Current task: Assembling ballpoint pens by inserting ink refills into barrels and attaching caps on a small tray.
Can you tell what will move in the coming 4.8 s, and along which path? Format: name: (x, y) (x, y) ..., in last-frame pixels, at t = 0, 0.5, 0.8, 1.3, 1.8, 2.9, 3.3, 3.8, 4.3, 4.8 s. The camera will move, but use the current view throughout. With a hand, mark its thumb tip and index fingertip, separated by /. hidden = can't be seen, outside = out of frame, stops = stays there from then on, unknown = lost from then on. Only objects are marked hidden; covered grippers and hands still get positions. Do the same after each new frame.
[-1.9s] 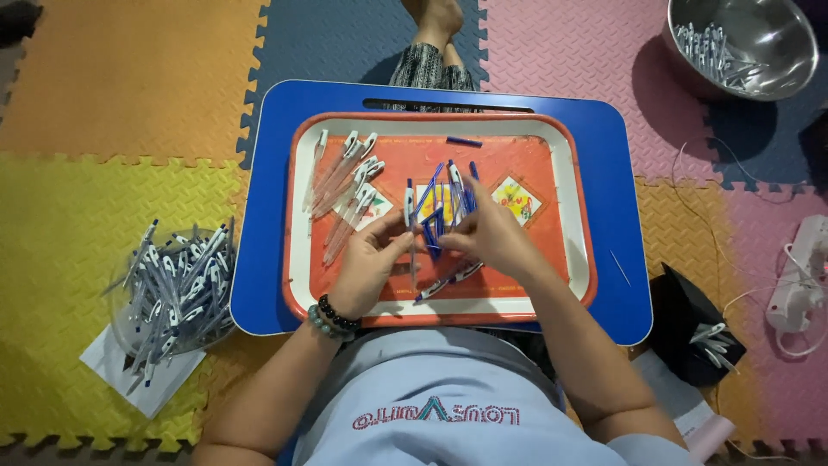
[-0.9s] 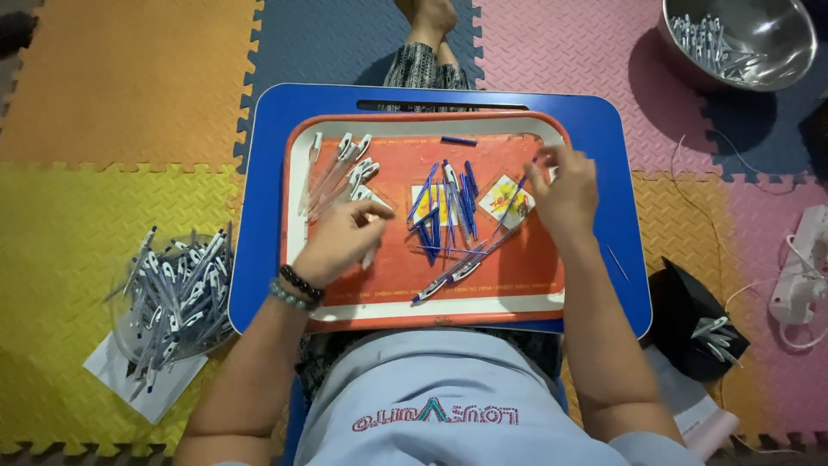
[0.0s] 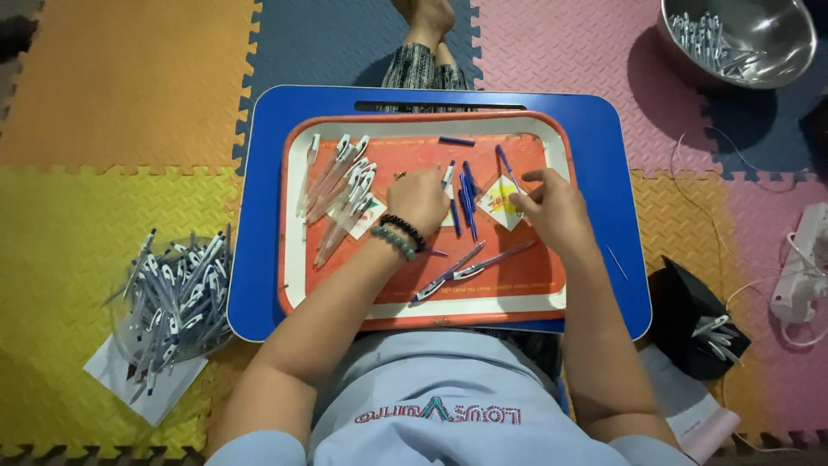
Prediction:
clear pen with white clip: (444, 188) (423, 225) (429, 236) (422, 235) (421, 235) (411, 279) (403, 263) (388, 244) (369, 218) (369, 218)
clear pen with white clip: (448, 273) (448, 273) (448, 273) (448, 273) (448, 273) (448, 273) (448, 273) (448, 273) (449, 271) (406, 229)
blue pen cap: (503, 160) (522, 154) stops
blue ink refill: (528, 212) (565, 207) (489, 207) (482, 230) (482, 237) hidden hidden hidden hidden hidden
blue ink refill: hidden hidden hidden hidden hidden hidden hidden (547, 156) (499, 172) (488, 191)
left hand: (443, 188)/(434, 191) (423, 217)/(425, 198) (430, 236)/(435, 211) (427, 235)/(429, 207) (426, 233)/(426, 207) (416, 271)/(426, 243) (419, 238)/(428, 226) (360, 214)/(359, 182) (432, 288)/(420, 280) (426, 229)/(421, 234)
right hand: (518, 199)/(528, 184) (541, 221)/(544, 207) (463, 216)/(459, 210) (434, 230)/(437, 221) (430, 226)/(436, 221) (494, 160)/(486, 167) (456, 205)/(435, 231) (520, 177)/(504, 182) (495, 210)/(498, 222) (445, 270)/(445, 273)

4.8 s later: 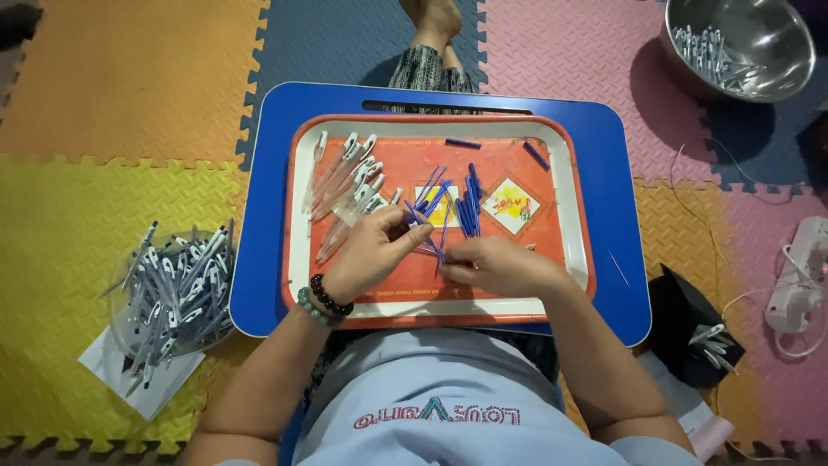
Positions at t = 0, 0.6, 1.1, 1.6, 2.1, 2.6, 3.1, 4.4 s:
clear pen with white clip: (419, 227) (425, 241) (424, 242) (422, 238) (413, 234) (426, 262) (402, 279) (345, 213)
blue ink refill: (492, 193) (479, 216) (476, 223) (472, 235) (468, 239) hidden hidden hidden
left hand: (431, 229)/(426, 234) (416, 204)/(423, 203) (433, 244)/(433, 204) (433, 238)/(434, 209) (417, 232)/(411, 194) (431, 258)/(438, 228) (409, 266)/(418, 222) (463, 279)/(454, 269)
right hand: (448, 271)/(448, 273) (434, 238)/(438, 228) (427, 233)/(430, 224) (425, 230)/(430, 222) (426, 223)/(428, 212) (437, 203)/(442, 215) (498, 172)/(499, 170) (518, 217)/(521, 214)

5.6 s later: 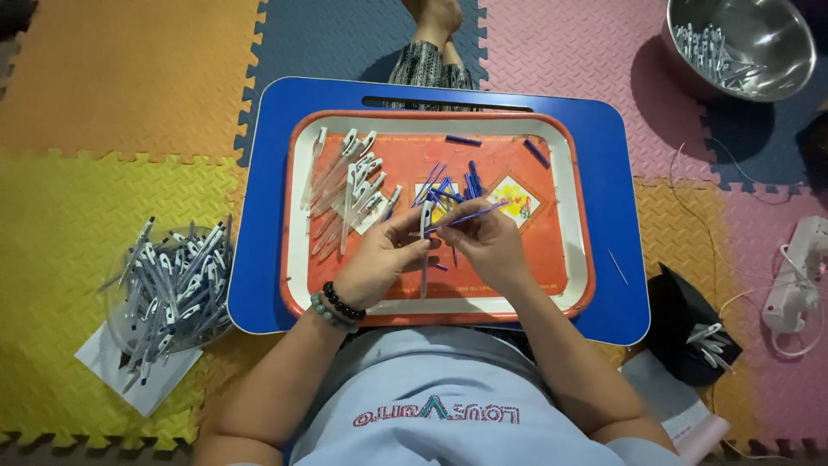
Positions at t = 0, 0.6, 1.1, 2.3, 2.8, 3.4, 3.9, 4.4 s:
clear pen with white clip: (426, 243) (426, 239) (420, 235) (400, 261) (383, 232) (386, 253) (386, 253) hidden
clear pen with white clip: hidden hidden hidden hidden hidden hidden (174, 229) (372, 245)
blue ink refill: (468, 216) (472, 229) (451, 263) (474, 248) hidden hidden hidden hidden
blue ink refill: hidden hidden hidden hidden (486, 269) (459, 217) (487, 252) (517, 291)
left hand: (429, 244)/(427, 205) (430, 241)/(424, 199) (431, 235)/(415, 199) (405, 251)/(408, 216) (389, 218)/(397, 202) (196, 265)/(195, 262) (185, 232)/(175, 233) (375, 231)/(367, 206)
right hand: (439, 229)/(448, 217) (434, 234)/(446, 228) (424, 235)/(427, 237) (498, 172)/(488, 179) (461, 212)/(451, 195) (462, 223)/(458, 214) (485, 219)/(483, 178) (523, 273)/(533, 241)

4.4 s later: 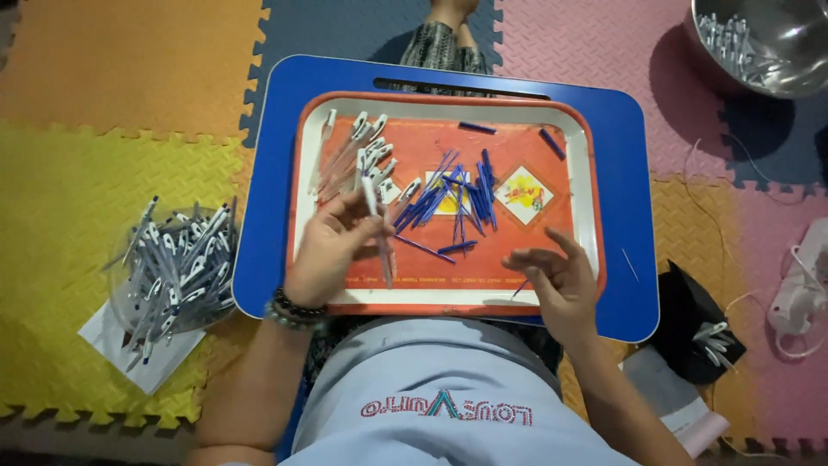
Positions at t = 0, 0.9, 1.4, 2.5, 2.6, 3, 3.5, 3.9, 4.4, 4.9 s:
clear pen with white clip: (378, 230) (445, 250) (438, 241) (423, 270) (420, 267) (421, 265) (412, 267) hidden hidden hidden
blue ink refill: (524, 283) (507, 245) (481, 275) hidden hidden hidden hidden hidden hidden hidden
blue ink refill: hidden hidden hidden hidden hidden hidden (453, 233) (489, 207) (511, 195) (494, 185)
left hand: (381, 217)/(373, 190) (447, 252)/(448, 215) (444, 241)/(436, 207) (426, 259)/(432, 217) (427, 250)/(436, 218) (438, 244)/(448, 236) (427, 247)/(438, 242) (316, 209)/(292, 167) (179, 248)/(159, 243) (376, 214)/(372, 203)
right hand: (531, 265)/(543, 232) (456, 244)/(471, 242) (439, 238)/(446, 240) (508, 173)/(506, 174) (486, 191)/(484, 186) (455, 215)/(439, 228) (479, 199)/(460, 203) (494, 202)/(488, 187) (498, 210)/(498, 197) (487, 200)/(486, 192)

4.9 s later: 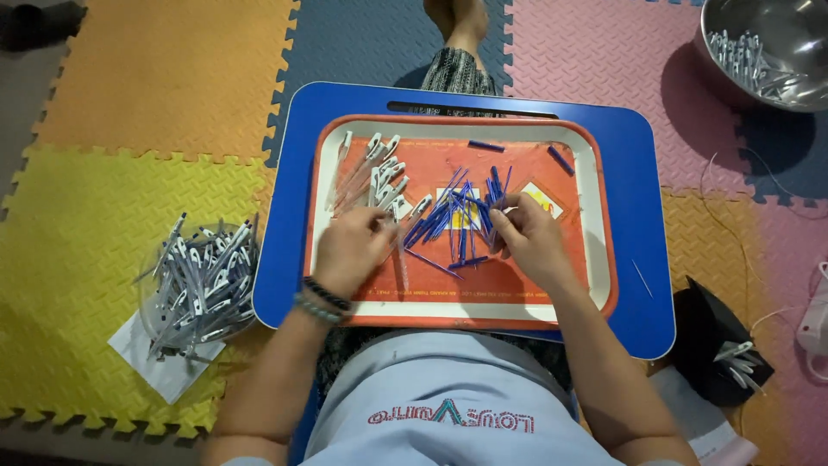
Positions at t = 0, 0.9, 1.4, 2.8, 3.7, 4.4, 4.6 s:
clear pen with white clip: hidden hidden hidden (444, 253) (448, 253) (453, 267) (448, 266)
blue ink refill: (502, 197) hidden hidden (519, 227) (486, 278) hidden hidden
left hand: (388, 227)/(384, 216) (320, 221)/(311, 203) (215, 283)/(202, 280) (447, 261)/(446, 216) (447, 261)/(444, 220) (446, 278)/(458, 242) (439, 271)/(454, 239)
right hand: (495, 211)/(494, 204) (493, 234)/(499, 229) (500, 231)/(505, 229) (473, 238)/(483, 229) (450, 248)/(452, 242) (482, 198)/(480, 209) (485, 195)/(480, 203)

